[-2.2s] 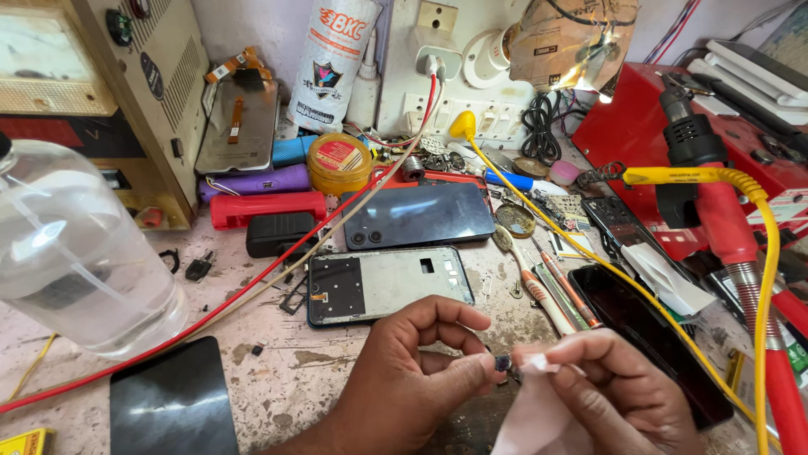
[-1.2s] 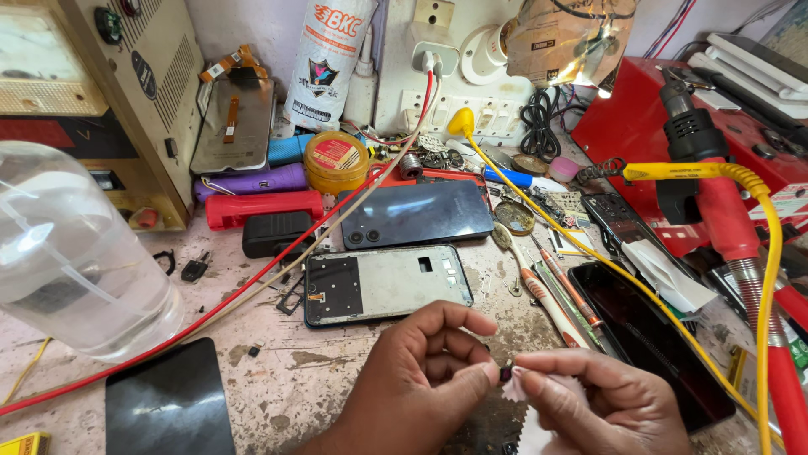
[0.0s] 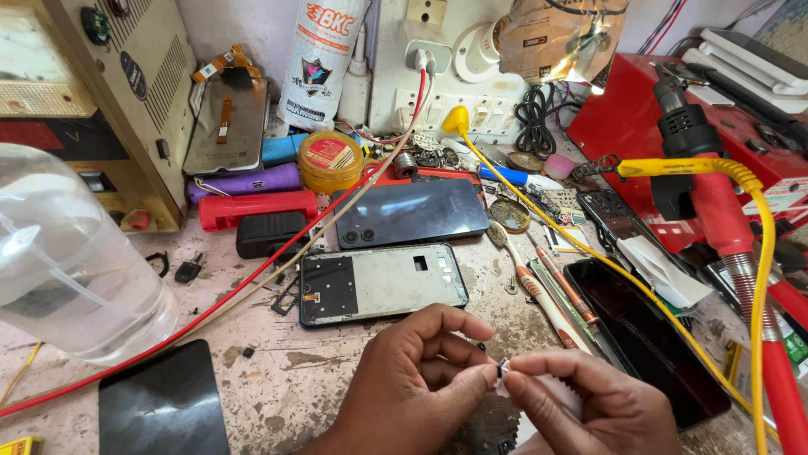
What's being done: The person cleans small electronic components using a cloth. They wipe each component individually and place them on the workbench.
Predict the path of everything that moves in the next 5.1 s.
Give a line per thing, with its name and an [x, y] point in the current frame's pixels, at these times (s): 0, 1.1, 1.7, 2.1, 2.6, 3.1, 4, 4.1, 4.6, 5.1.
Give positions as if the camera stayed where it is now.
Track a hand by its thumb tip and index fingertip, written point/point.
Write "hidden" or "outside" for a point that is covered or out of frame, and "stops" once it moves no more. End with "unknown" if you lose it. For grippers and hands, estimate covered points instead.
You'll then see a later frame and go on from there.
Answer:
small black camera module: [500, 370] [509, 379] [510, 377] [500, 364] [500, 363] [499, 359] [506, 364] [507, 365] [496, 353] [506, 358]
left hand: [488, 375]/[487, 340] [499, 386]/[502, 359] [498, 391]/[500, 356] [487, 371]/[486, 338] [484, 368]/[481, 333] [483, 364]/[482, 336] [490, 377]/[493, 344] [494, 379]/[499, 349] [488, 373]/[494, 345] [494, 382]/[500, 362]
right hand: [516, 387]/[525, 368] [524, 394]/[526, 363] [528, 379]/[541, 351] [514, 381]/[525, 362] [521, 390]/[524, 369] [535, 378]/[527, 353] [521, 375]/[523, 361] [522, 378]/[524, 368] [526, 376]/[530, 361] [519, 379]/[524, 360]

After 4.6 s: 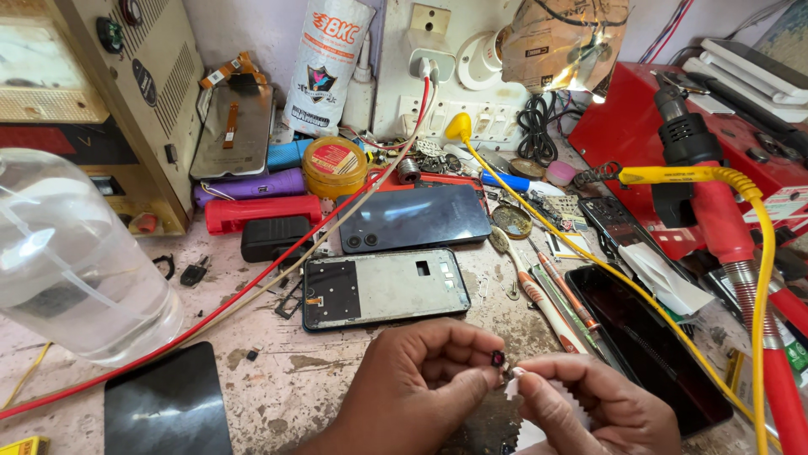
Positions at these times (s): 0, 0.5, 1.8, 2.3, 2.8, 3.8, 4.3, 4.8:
small black camera module: [499, 360] [509, 365] [510, 376] stops
white cleaning cloth: [545, 404] [546, 409] [561, 420] stops
left hand: [490, 380]/[496, 353] [496, 388]/[502, 369] [500, 394]/[497, 376] [499, 397]/[497, 381] [499, 385]/[501, 376] [497, 387]/[500, 374] stops

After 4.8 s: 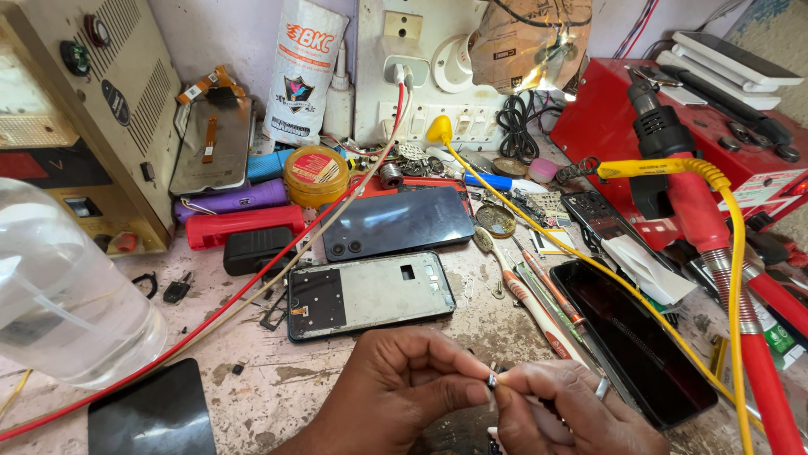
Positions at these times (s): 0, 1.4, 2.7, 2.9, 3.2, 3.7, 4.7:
small black camera module: [492, 378] [493, 379] [490, 380] [489, 374] [481, 366] [479, 365] [489, 368]
white cleaning cloth: [545, 420] [541, 410] [542, 425] [515, 418] [526, 423] [525, 424] [510, 422]
left hand: [477, 395]/[480, 381] [478, 397]/[481, 384] [479, 395]/[480, 383] [474, 388]/[476, 372] [467, 370]/[467, 359] [465, 365]/[473, 352] [475, 383]/[479, 369]
right hand: [502, 390]/[505, 381] [502, 393]/[509, 379] [499, 394]/[512, 384] [509, 386]/[517, 374] [521, 372]/[534, 360] [524, 386]/[526, 364] [507, 383]/[515, 369]

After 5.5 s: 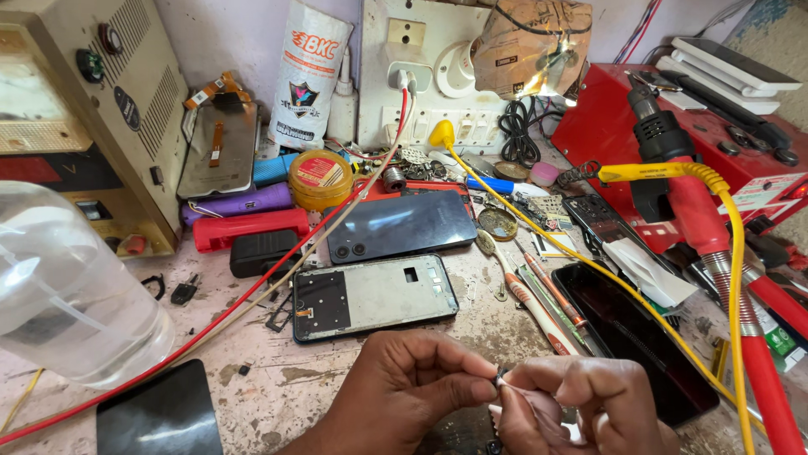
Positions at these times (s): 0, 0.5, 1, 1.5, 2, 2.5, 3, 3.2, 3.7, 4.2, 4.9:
small black camera module: [497, 379] [500, 379] [498, 378] [493, 374] [482, 366] [479, 360] [481, 363] [479, 364] [477, 355] stops
white cleaning cloth: [540, 409] [541, 411] [538, 415] [512, 404] [529, 390] [513, 392] [511, 406] [510, 435] [512, 439] stops
left hand: [484, 392]/[487, 379] [484, 392]/[489, 379] [485, 388]/[491, 378] [480, 385]/[489, 366] [468, 367]/[474, 354] [463, 357]/[480, 346] [466, 360]/[476, 352] stops
right hand: [511, 390]/[570, 386] [501, 381]/[575, 378] [508, 386]/[576, 398] [515, 380]/[563, 403] [517, 399]/[525, 364] [497, 371]/[502, 352] [490, 366]/[493, 351] [490, 369]/[498, 359] [508, 386]/[490, 360] [486, 372]/[488, 355] [488, 381]/[488, 359]

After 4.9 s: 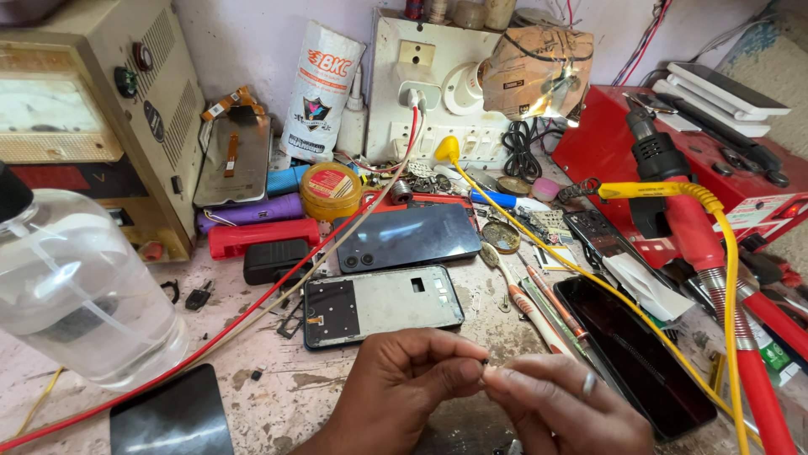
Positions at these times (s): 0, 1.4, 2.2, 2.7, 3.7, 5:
small black camera module: [485, 364] [480, 357] [488, 374] [492, 383] stops
white cleaning cloth: [515, 446] [535, 397] [531, 403] [531, 405] [530, 414] [521, 416]
left hand: [473, 369]/[480, 362] [464, 355]/[475, 348] [477, 391]/[477, 328] [477, 393]/[485, 329] [471, 390]/[472, 342] [472, 391]/[470, 337]
right hand: [493, 388]/[494, 367] [503, 388]/[503, 362] [504, 392]/[498, 367] [498, 393]/[500, 382] [511, 399]/[512, 385] [514, 399]/[513, 385]

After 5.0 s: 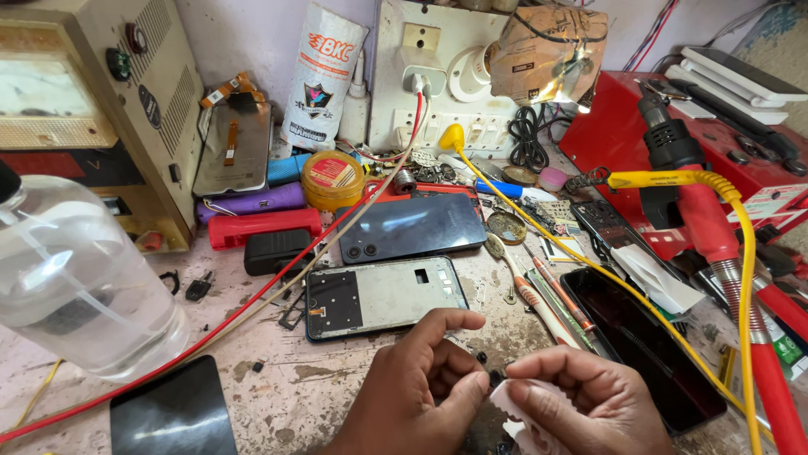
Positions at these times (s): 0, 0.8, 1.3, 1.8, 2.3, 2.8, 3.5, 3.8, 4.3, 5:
small black camera module: [495, 378] [503, 390] [503, 391] [508, 394] [504, 391] stops
white cleaning cloth: [528, 407] [527, 418] [537, 417] [534, 419] [531, 422] stops
left hand: [480, 382]/[478, 328] [498, 408]/[498, 331] [493, 403]/[486, 319] [487, 400]/[498, 321] [485, 391]/[495, 319] stops

